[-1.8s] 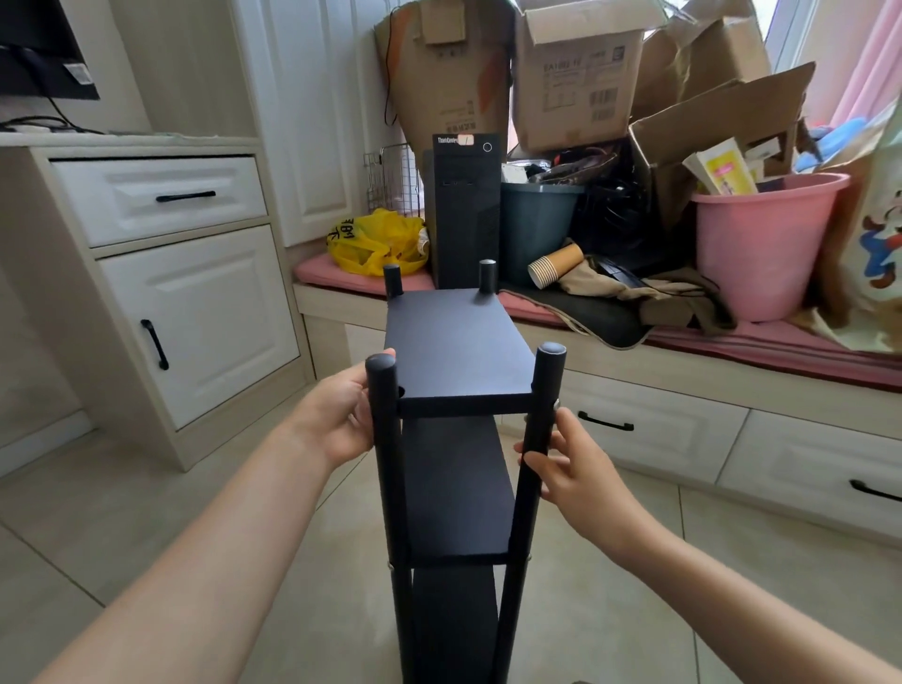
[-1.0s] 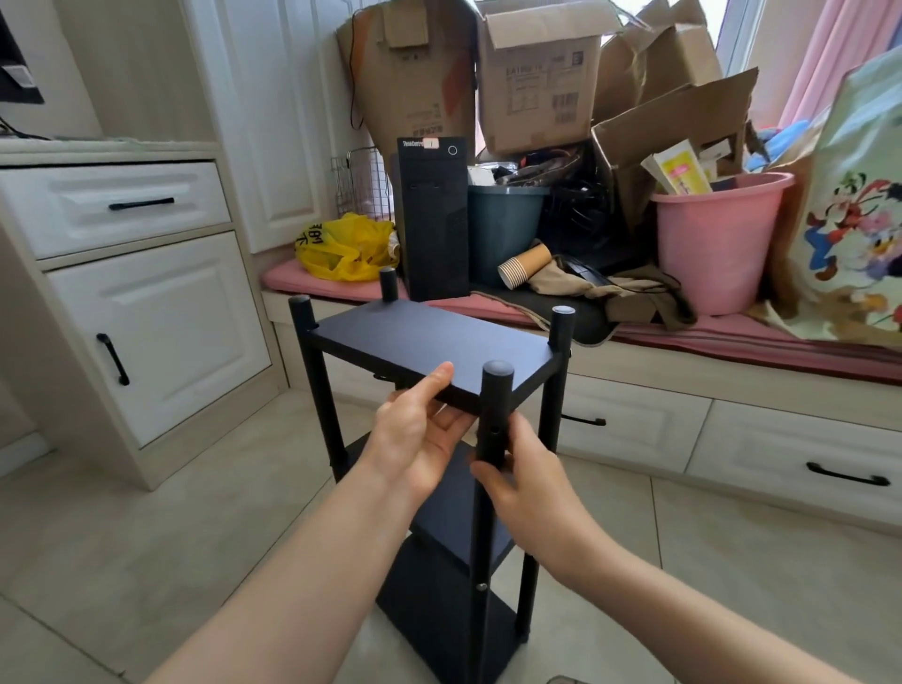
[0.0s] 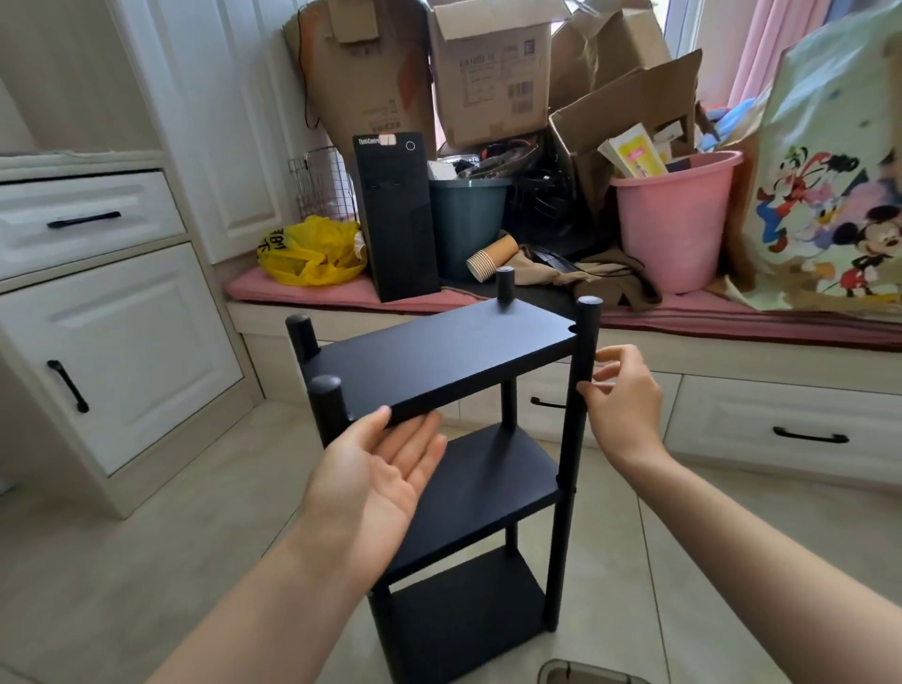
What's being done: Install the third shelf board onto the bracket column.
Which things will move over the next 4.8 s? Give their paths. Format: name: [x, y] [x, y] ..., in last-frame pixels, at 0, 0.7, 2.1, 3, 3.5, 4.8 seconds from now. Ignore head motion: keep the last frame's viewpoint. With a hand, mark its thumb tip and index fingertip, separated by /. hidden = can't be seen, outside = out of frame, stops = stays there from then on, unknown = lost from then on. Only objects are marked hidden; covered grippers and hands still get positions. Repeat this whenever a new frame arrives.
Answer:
black three-tier shelf rack: [458, 487] [434, 506] [398, 506] [437, 498] [440, 506] [465, 489]
left hand: [397, 416]/[417, 400] [304, 416]/[319, 456] [389, 410]/[416, 406] [454, 432]/[452, 409] [448, 433]/[456, 417] [448, 439]/[460, 426]
right hand: [585, 383]/[594, 361] [448, 373]/[436, 393] [417, 487]/[409, 497] [458, 495]/[468, 501] [534, 625]/[532, 618] outside

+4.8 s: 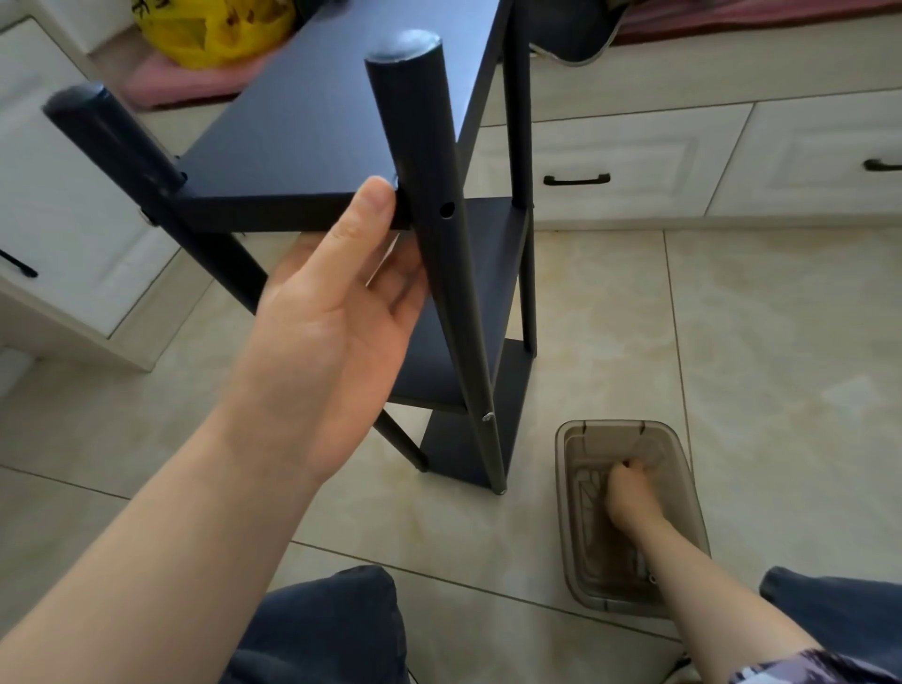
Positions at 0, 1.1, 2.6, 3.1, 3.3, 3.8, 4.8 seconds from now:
black three-tier shelf rack: [430, 282] [397, 308] [394, 298] [400, 293] [400, 291] [389, 298] [391, 296]
silver bolt: hidden hidden [501, 242] [497, 218] [489, 212] [462, 224] [485, 211]
left hand: [379, 199]/[407, 179] [417, 198]/[454, 182] [417, 178]/[463, 179] [416, 178]/[459, 178] [411, 179]/[463, 173] [403, 174]/[462, 172] [396, 166]/[474, 181]
right hand: [626, 488]/[615, 487] [586, 476]/[583, 474] [488, 304]/[552, 283] [473, 251]/[548, 242] [467, 237]/[532, 229] [462, 217]/[512, 229] [489, 217]/[495, 227]

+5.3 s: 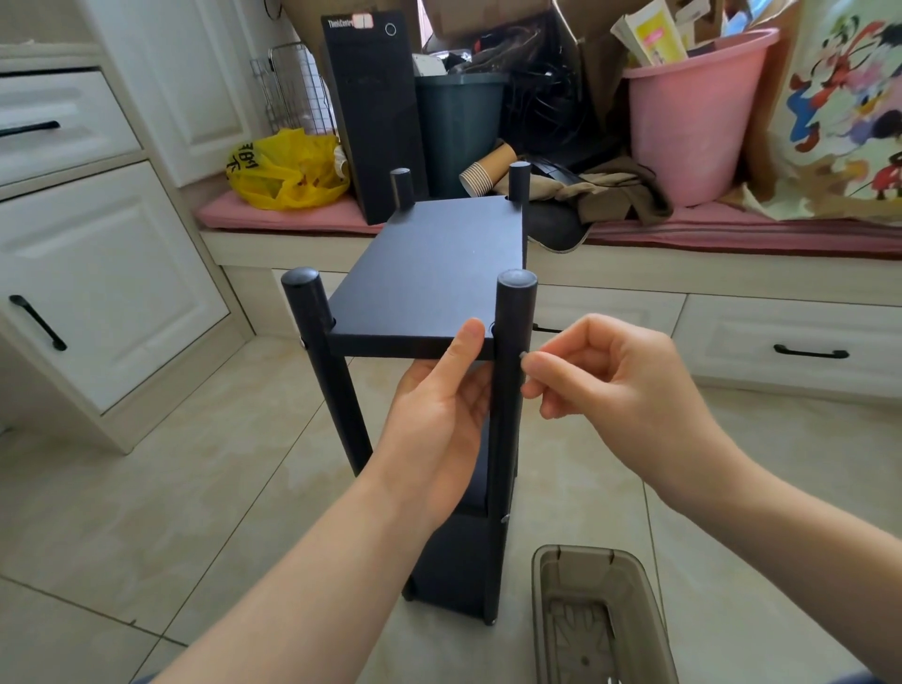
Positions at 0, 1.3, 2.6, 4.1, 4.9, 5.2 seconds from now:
left hand: [470, 323]/[494, 327] [480, 327]/[508, 326] [473, 337]/[501, 339] [528, 353]/[489, 324] [528, 355]/[495, 305] [525, 350]/[482, 311]
right hand: [525, 357]/[535, 369] [529, 371]/[535, 366] [511, 367]/[533, 368] [525, 334]/[508, 340] [496, 318]/[475, 331] [510, 316]/[480, 333]

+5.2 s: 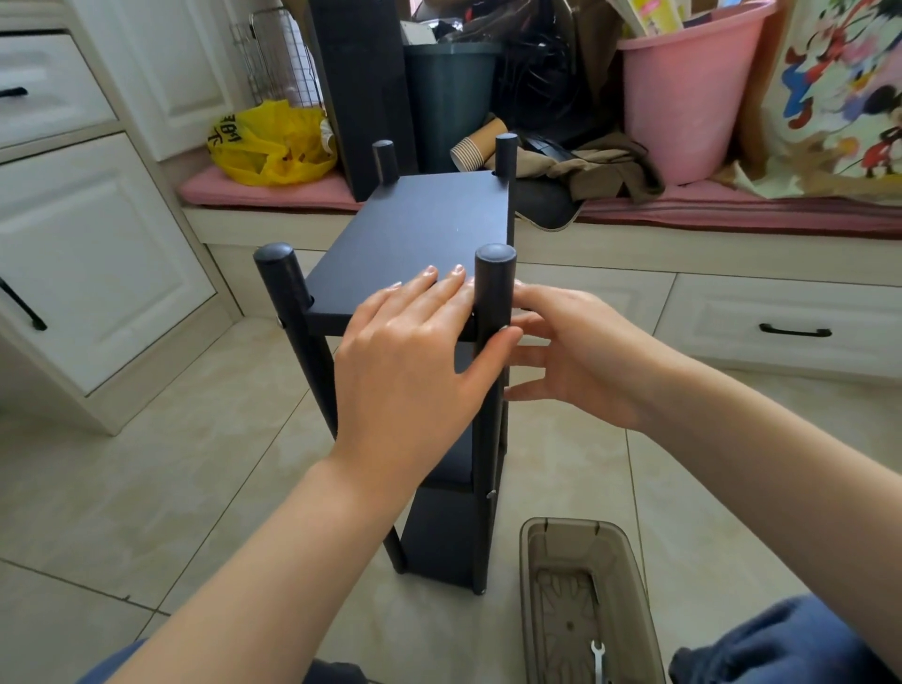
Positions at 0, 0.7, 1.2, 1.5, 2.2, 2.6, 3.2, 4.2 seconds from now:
black three-tier shelf rack: [430, 378] [454, 381] [467, 378] [474, 372] [488, 376] [487, 378] [474, 380] [363, 372]
left hand: [511, 320]/[469, 283] [507, 319]/[466, 281] [512, 316]/[480, 278] [514, 313]/[484, 281] [514, 312]/[486, 287] [513, 312]/[485, 289] [513, 315]/[478, 279] [305, 270]/[317, 256]
right hand: [497, 288]/[467, 305] [583, 506]/[583, 516] [604, 660]/[595, 639] [604, 655]/[588, 650] [614, 658]/[602, 657] [605, 659]/[588, 649] [550, 569]/[547, 567] [413, 398]/[419, 398]

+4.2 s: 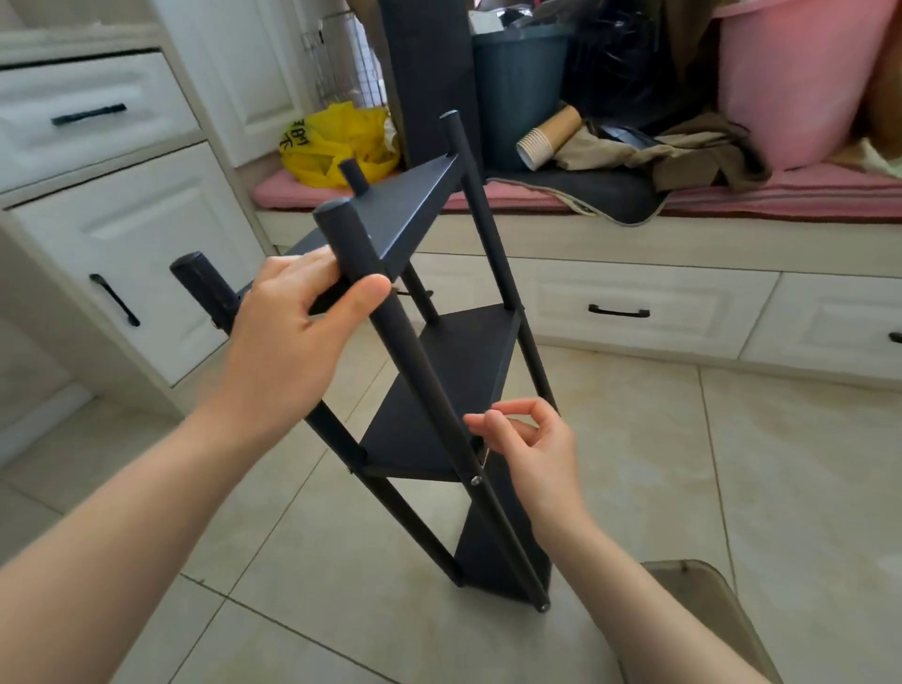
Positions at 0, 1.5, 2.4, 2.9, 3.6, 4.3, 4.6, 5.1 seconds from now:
black three-tier shelf rack: [444, 388] [384, 485] [399, 485] [403, 479] [415, 477] stops
small metal nut: [471, 424] hidden hidden hidden [349, 565] hidden hidden hidden
left hand: [384, 274]/[399, 258] [269, 598]/[287, 584] [288, 629]/[292, 617] [294, 624]/[279, 557] [296, 624]/[297, 565] stops
right hand: [487, 412]/[493, 412] [397, 505]/[400, 502] [401, 540]/[408, 536] [403, 539]/[410, 539] [346, 565]/[342, 563] [301, 607]/[299, 610] [298, 603]/[294, 606] [300, 605]/[296, 602]

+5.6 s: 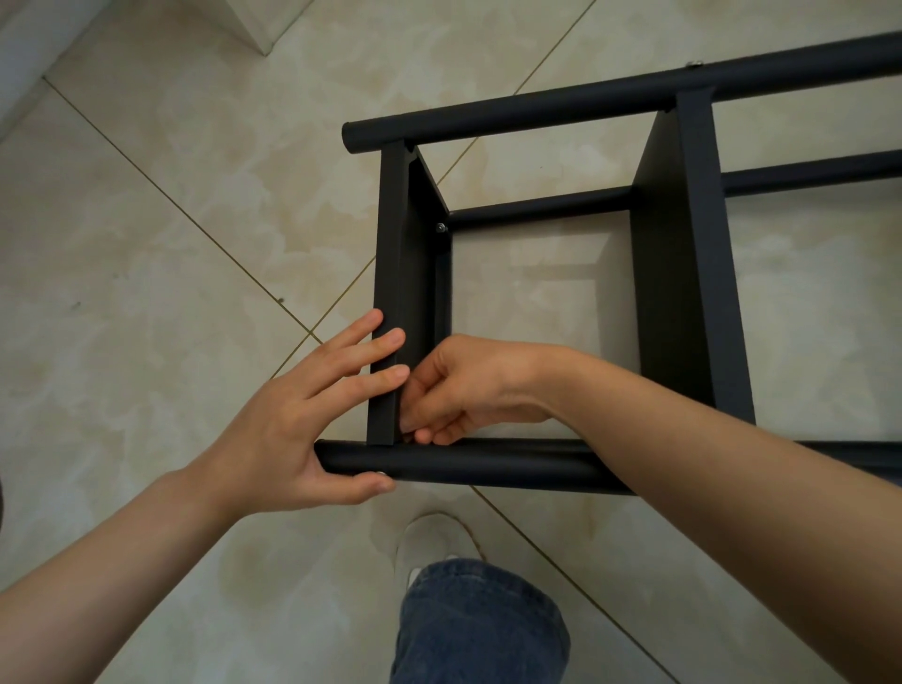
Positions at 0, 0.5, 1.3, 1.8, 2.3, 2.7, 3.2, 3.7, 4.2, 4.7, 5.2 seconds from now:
right hand: [401, 423]/[393, 427] [394, 424]/[393, 438] [394, 427]/[399, 442] [396, 429]/[402, 440] [392, 428]/[393, 443] [388, 429]/[395, 442] [395, 431]/[399, 442] [395, 429]/[401, 442] [394, 431]/[396, 445] stops

